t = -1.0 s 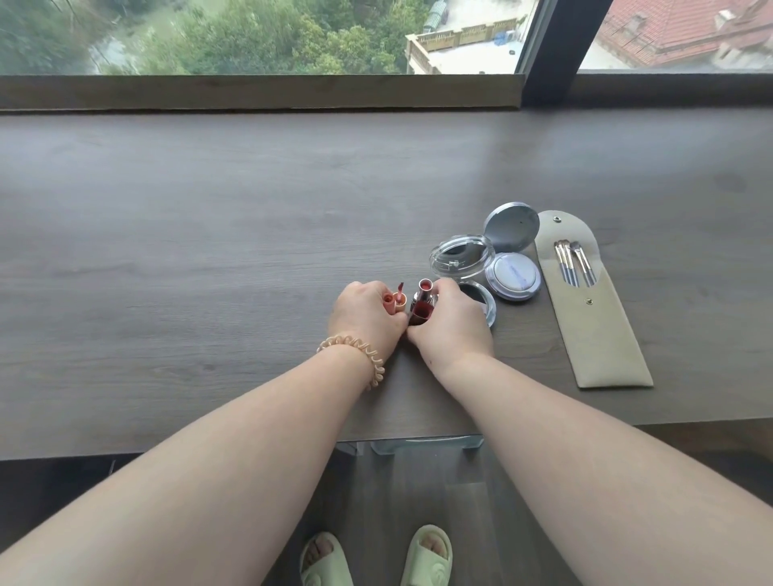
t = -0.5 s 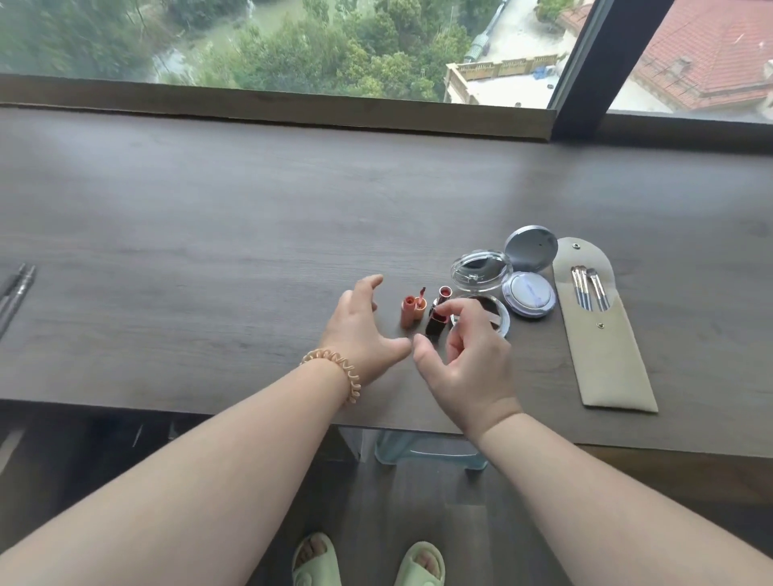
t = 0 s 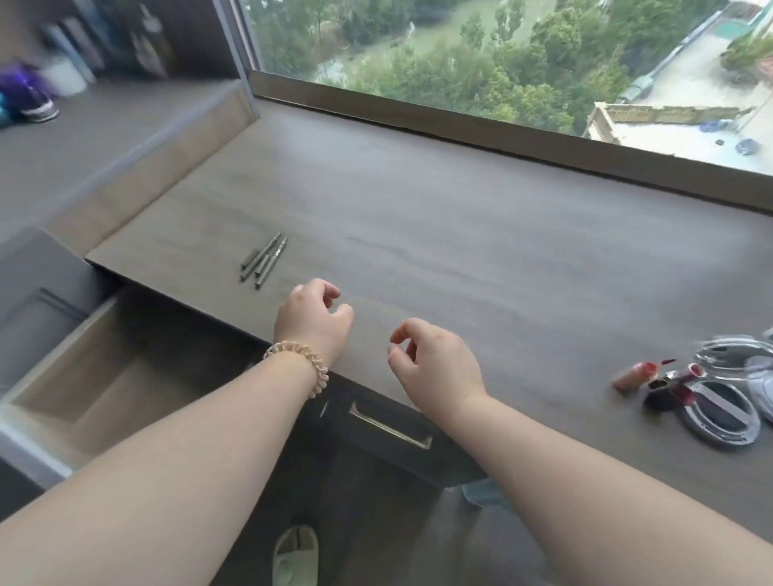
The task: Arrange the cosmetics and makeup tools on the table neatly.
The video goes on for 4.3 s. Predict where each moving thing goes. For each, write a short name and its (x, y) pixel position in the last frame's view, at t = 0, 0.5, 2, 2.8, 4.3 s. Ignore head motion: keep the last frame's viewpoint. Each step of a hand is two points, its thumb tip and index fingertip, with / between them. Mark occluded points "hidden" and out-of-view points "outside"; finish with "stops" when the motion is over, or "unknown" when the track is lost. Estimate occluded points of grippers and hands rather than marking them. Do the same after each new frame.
bunch of dark gray makeup pencils: (265, 260) (264, 257) (524, 344) (571, 375) (585, 352)
left hand: (342, 302)/(337, 291) (245, 255)/(234, 252) (516, 352)/(518, 352) (565, 359)/(553, 368) (570, 355)/(550, 364)
right hand: (393, 339)/(393, 340) (253, 252)/(272, 264) (528, 358)/(518, 360) (575, 405)/(586, 381) (539, 405)/(595, 365)

